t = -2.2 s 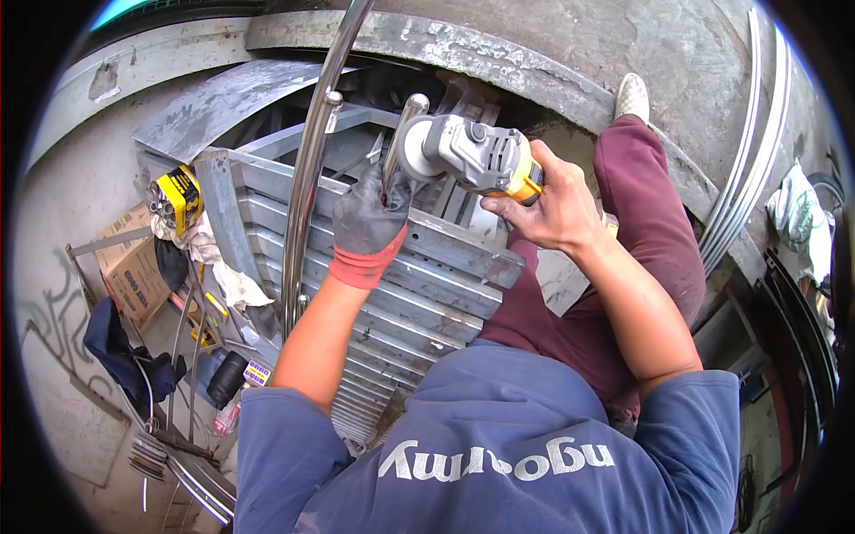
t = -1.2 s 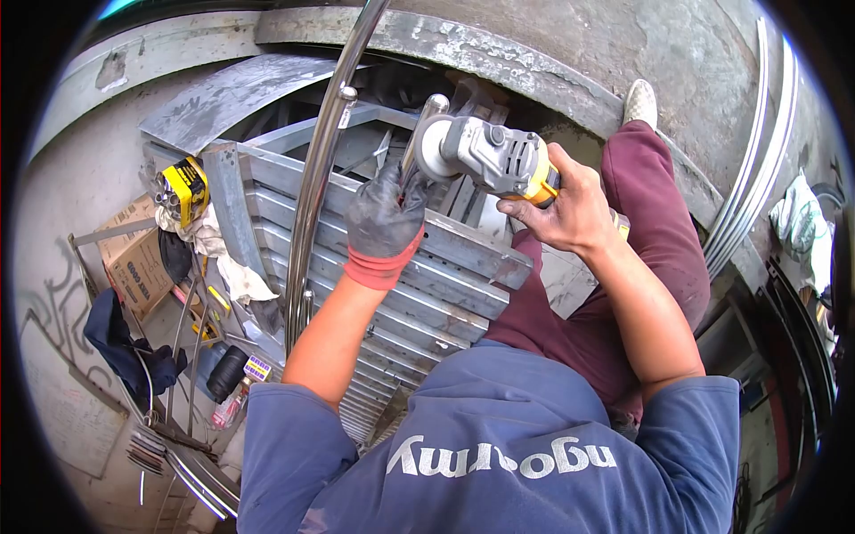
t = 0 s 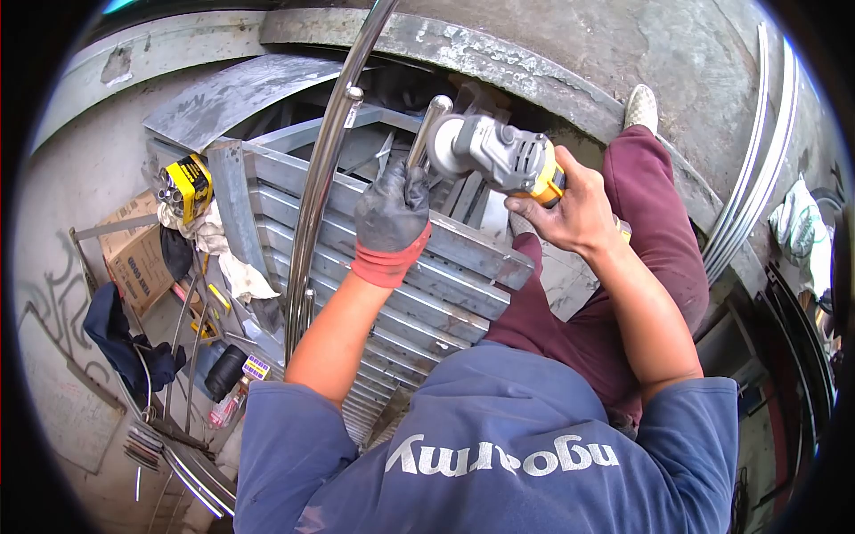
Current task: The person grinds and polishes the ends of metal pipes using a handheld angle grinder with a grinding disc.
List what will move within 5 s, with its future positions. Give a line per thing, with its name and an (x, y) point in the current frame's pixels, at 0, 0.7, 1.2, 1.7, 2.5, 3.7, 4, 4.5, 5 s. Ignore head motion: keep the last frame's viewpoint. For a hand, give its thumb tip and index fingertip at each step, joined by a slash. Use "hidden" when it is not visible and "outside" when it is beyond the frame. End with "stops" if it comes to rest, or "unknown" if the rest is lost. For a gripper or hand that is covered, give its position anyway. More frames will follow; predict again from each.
yellow cordless angle grinder: (524, 164) (529, 159) (528, 162) (531, 159) (530, 169) (548, 181) (544, 177) (544, 171) (546, 170)
polished stainless steel pipe: (415, 160) (419, 159) (420, 166) (423, 163) (424, 175) (434, 169) stops
left hand: (418, 174)/(415, 163) (430, 172)/(417, 166) (432, 177)/(414, 162) (433, 178)/(418, 163) (438, 182)/(415, 161) (445, 174)/(426, 167) stops
right hand: (507, 207)/(534, 168) (510, 200)/(538, 163) (511, 203)/(536, 160) (515, 200)/(544, 164) (516, 211)/(544, 173) (533, 222)/(564, 186) (530, 217)/(560, 181) (528, 212)/(550, 176) (527, 214)/(553, 176)

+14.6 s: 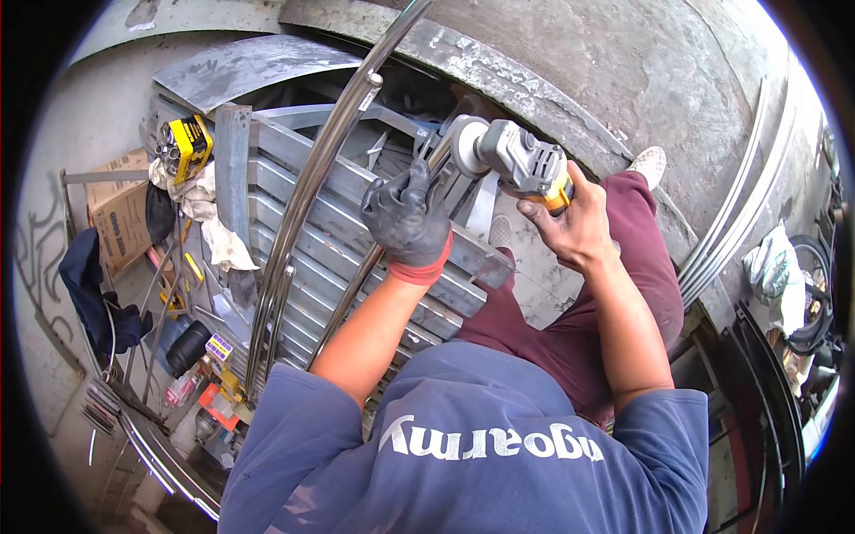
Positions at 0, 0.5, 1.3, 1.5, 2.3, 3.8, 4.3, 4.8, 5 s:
yellow cordless angle grinder: (540, 170) (526, 180) (648, 179) (560, 281) (489, 371) (365, 335) (367, 336) (327, 446) (326, 437)
polished stainless steel pipe: (433, 164) (425, 172) (315, 296) (327, 229) (327, 229) (327, 229) (327, 229) (295, 414) (297, 406)
left hand: (434, 186)/(425, 162) (430, 179)/(426, 169) (343, 293)/(313, 271) (392, 363)/(373, 344) (520, 405)/(522, 403) (435, 456)/(429, 461) (365, 452)/(347, 452) (303, 421)/(287, 420) (296, 413)/(286, 409)
right hand: (514, 209)/(541, 178) (510, 217)/(539, 189) (672, 182)/(648, 143) (545, 331)/(544, 245) (513, 374)/(491, 363) (386, 341)/(356, 328) (383, 351)/(353, 323) (322, 422)/(301, 419) (320, 440)/(302, 433)

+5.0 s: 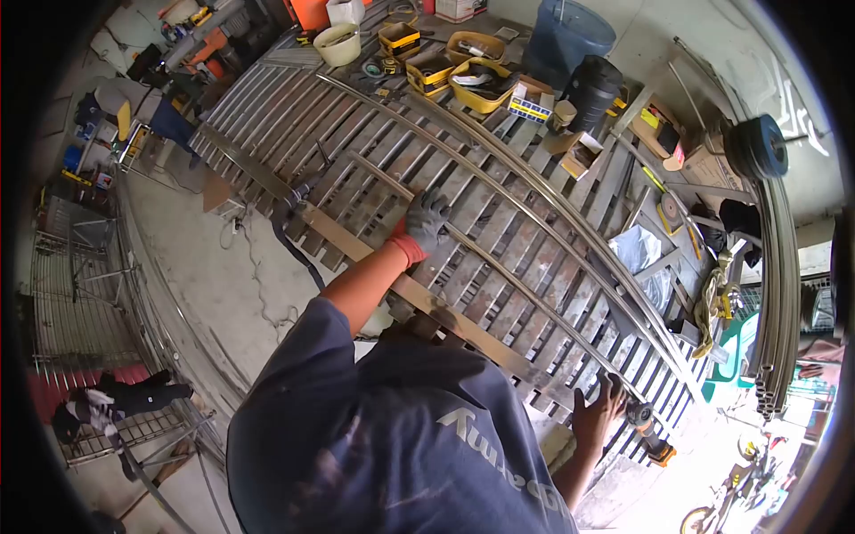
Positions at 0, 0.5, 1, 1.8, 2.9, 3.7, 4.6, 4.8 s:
yellow cordless angle grinder: (649, 434) (649, 434) (649, 434) (649, 434) (649, 434) (649, 434) (649, 434) (615, 473)
polished stainless steel pipe: (476, 251) (520, 261) (549, 291) (599, 310) (564, 329) (662, 336) outside outside
left hand: (445, 231)/(451, 209) (507, 254)/(506, 230) (511, 246)/(506, 238) (293, 156)/(367, 138) (363, 238)/(371, 155) (323, 168)/(329, 168) (539, 435)/(582, 427) (588, 497)/(609, 502)
right hand: (579, 394)/(603, 377) (530, 326)/(558, 291) (568, 315)/(572, 320) (605, 331)/(607, 334) (569, 342)/(573, 343) (663, 357)/(669, 354) unknown

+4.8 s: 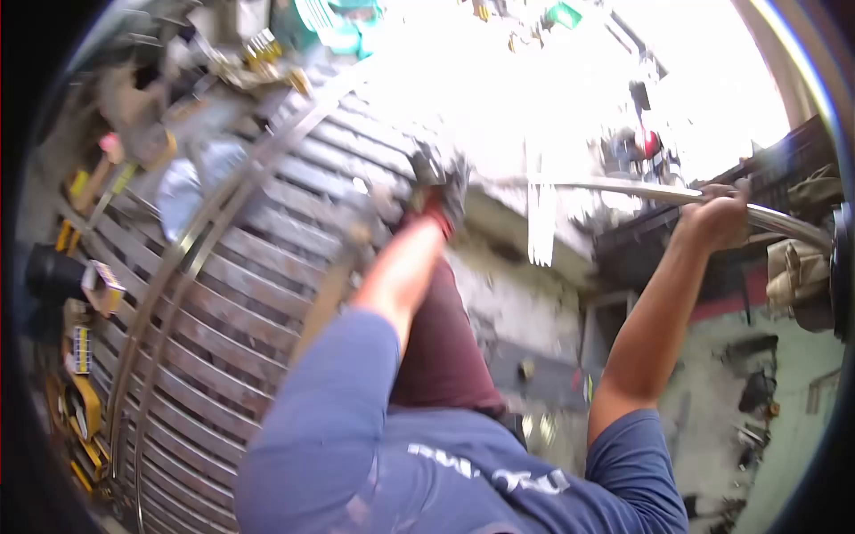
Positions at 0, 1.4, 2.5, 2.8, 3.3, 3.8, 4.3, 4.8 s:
yellow cordless angle grinder: (434, 180) (365, 105) (359, 118) stops
polished stainless steel pipe: (695, 198) (637, 208) (564, 163) (554, 203) (422, 247) (366, 243) (269, 332) (262, 288)
left hand: (474, 203)/(479, 173) (354, 118)/(348, 110) (454, 341)/(418, 309) (399, 408)/(392, 415) (371, 452)/(363, 463) (312, 446)/(301, 445) (243, 356)/(242, 364) outside
right hand: (741, 184)/(731, 185) (677, 194)/(677, 202) (654, 60)/(650, 74) (630, 42)/(620, 52) (432, 146)/(428, 148) (387, 165)/(390, 173) (265, 330)/(254, 325) (269, 280)/(268, 276)

